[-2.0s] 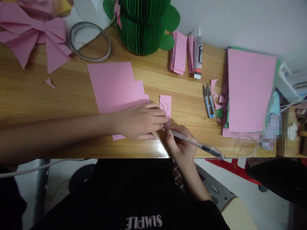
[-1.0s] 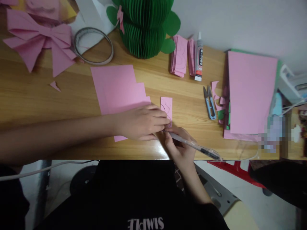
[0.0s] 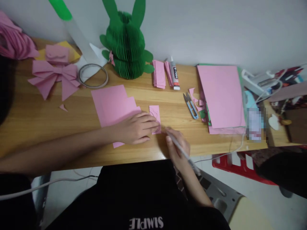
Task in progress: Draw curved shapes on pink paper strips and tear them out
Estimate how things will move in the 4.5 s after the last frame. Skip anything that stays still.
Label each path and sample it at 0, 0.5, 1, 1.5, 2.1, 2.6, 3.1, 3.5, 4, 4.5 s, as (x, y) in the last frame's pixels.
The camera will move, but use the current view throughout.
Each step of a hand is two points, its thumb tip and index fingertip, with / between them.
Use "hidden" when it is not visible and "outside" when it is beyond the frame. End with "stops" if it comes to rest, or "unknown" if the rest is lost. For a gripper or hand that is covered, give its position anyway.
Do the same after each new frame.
clear gel pen: (184, 154) (165, 161) (169, 173) (196, 151) (168, 99) (167, 129) (169, 132) (151, 126) (192, 134) hidden
pink paper strip with traced curves: (155, 119) (159, 122) (159, 138) (170, 130) (160, 73) stops
wavy pink paper template: (150, 119) (149, 121) (144, 128) (145, 127) (145, 127) (145, 127) (160, 116) (173, 130) stops
small pink paper sheet: (128, 117) (128, 117) (128, 117) (128, 117) (128, 117) (128, 117) (130, 122) (131, 124) (140, 104) hidden
left hand: (152, 137)/(157, 132) (143, 148)/(151, 133) (135, 151)/(139, 142) (129, 146)/(135, 139) (126, 130)/(133, 125) (128, 136)/(125, 111) (128, 130)/(126, 114) (128, 129)/(128, 117) (119, 114)/(129, 114) unknown
right hand: (167, 137)/(163, 130) (161, 148)/(157, 137) (167, 159)/(164, 154) (195, 128)/(189, 127) (167, 84)/(161, 87) (155, 122)/(153, 114) (157, 125)/(155, 119) (141, 117)/(141, 114) (160, 111)/(170, 99) unknown

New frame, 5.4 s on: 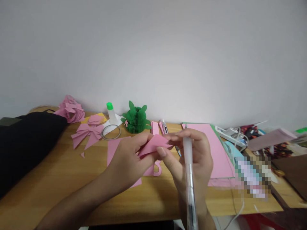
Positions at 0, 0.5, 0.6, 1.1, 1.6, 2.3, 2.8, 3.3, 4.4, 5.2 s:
clear gel pen: (190, 182) (201, 177) (199, 178) (203, 178) (208, 177) (208, 177) (211, 177) (213, 174) (198, 183) (199, 181)
small pink paper sheet: (155, 146) (158, 153) (157, 158) (155, 165) (151, 165) (158, 165) (153, 155) (157, 149) (151, 165) (150, 168)
left hand: (160, 150)/(155, 155) (165, 149)/(161, 151) (163, 149)/(158, 153) (164, 152)/(166, 153) (163, 154)/(167, 150) (164, 157)/(170, 148) (154, 151)/(153, 151) (147, 149)/(155, 151) (159, 147)/(160, 146) (158, 149)/(162, 149)
right hand: (157, 145)/(176, 136) (167, 142)/(187, 136) (166, 142)/(186, 134) (167, 143)/(186, 137) (174, 142)/(187, 137) (175, 141)/(189, 137) (176, 140)/(191, 135) (181, 137)/(196, 133) (164, 145)/(179, 145) (165, 150)/(183, 147)

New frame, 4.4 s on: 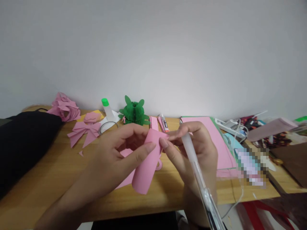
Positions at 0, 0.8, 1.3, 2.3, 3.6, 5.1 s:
clear gel pen: (199, 178) (199, 176) (201, 176) (205, 174) (201, 190) outside
small pink paper sheet: (148, 162) (147, 164) (147, 165) (150, 164) (146, 154) (162, 201)
left hand: (156, 141)/(157, 141) (155, 144)/(160, 144) (154, 144)/(158, 145) (153, 138)/(153, 146) (150, 152)/(151, 154) (157, 218)/(165, 202)
right hand: (162, 140)/(178, 138) (163, 145)/(182, 141) (162, 144)/(180, 139) (160, 141)/(178, 136) (158, 153)/(174, 145) (173, 216)/(185, 219)

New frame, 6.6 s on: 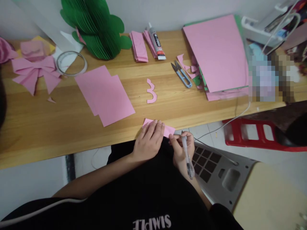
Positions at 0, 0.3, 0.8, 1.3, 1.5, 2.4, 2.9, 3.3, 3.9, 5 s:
clear gel pen: (187, 156) (187, 156) (186, 156) (186, 157) (187, 156) (177, 100) (171, 105) (176, 110) (206, 103) (182, 107)
small pink paper sheet: (160, 128) (160, 127) (159, 127) (159, 128) (159, 127) (132, 80) (139, 90) (147, 92) (159, 89) (139, 93)
left hand: (160, 136)/(163, 125) (165, 136)/(170, 126) (165, 135)/(177, 125) (157, 135)/(165, 123) (156, 136)/(164, 125) (142, 81)/(144, 88) (146, 87)/(149, 95) (154, 90)/(157, 97) (156, 89)/(162, 91) (126, 93)/(129, 99)
right hand: (171, 135)/(182, 136) (171, 136)/(182, 136) (172, 137)/(182, 137) (171, 136)/(182, 137) (171, 135)/(182, 137) (149, 78)/(164, 62) (151, 89)/(159, 76) (160, 94)/(169, 83) (189, 86)/(202, 78) (161, 87)/(173, 81)

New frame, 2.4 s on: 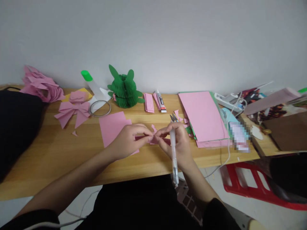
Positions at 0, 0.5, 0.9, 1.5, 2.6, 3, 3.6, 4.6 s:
clear gel pen: (174, 157) (170, 157) (173, 160) (193, 156) (177, 159) (170, 159) (176, 151) (176, 145)
small pink paper sheet: (146, 137) (148, 141) (154, 144) (162, 140) (148, 143) (148, 150) (145, 146) (152, 137)
left hand: (152, 137)/(153, 142) (153, 139)/(155, 144) (158, 141)/(160, 147) (160, 140)/(164, 142) (139, 141)/(140, 145) (149, 144)/(151, 147) (141, 140)/(141, 144) unknown
right hand: (157, 137)/(167, 132) (156, 141)/(163, 135) (162, 145)/(169, 139) (182, 141)/(190, 138) (164, 141)/(172, 139) (152, 147)/(162, 140) (157, 141)/(167, 134) (162, 132)/(170, 130)

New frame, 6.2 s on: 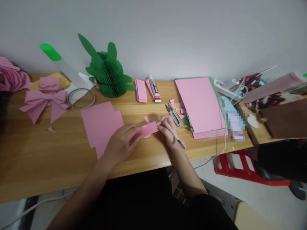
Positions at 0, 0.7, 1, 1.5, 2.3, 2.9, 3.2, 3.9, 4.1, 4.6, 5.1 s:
clear gel pen: (173, 133) (166, 139) (168, 140) (174, 142) (163, 156) (169, 157) (167, 156) (175, 153) (181, 149) (172, 144) (165, 141)
small pink paper sheet: (145, 131) (142, 132) (139, 138) (140, 142) (139, 147) (141, 145) (141, 146) (137, 146) (136, 143) (140, 140) (131, 131)
left hand: (139, 137)/(141, 132) (135, 132)/(137, 139) (135, 127)/(135, 135) (141, 136)/(142, 138) (143, 138)/(146, 142) (140, 141)/(144, 147) (141, 141)/(144, 147) (135, 142)/(135, 146) (126, 141)/(125, 145) (140, 143)/(145, 131) (138, 138)/(135, 127)
right hand: (155, 127)/(160, 122) (150, 126)/(157, 124) (151, 128)/(157, 125) (153, 129)/(159, 126) (147, 137)/(153, 134) (150, 139)/(155, 136) (147, 141)/(154, 136) (151, 138)/(162, 132) (156, 136)/(169, 129) (147, 133)/(159, 125) (143, 128)/(150, 123)

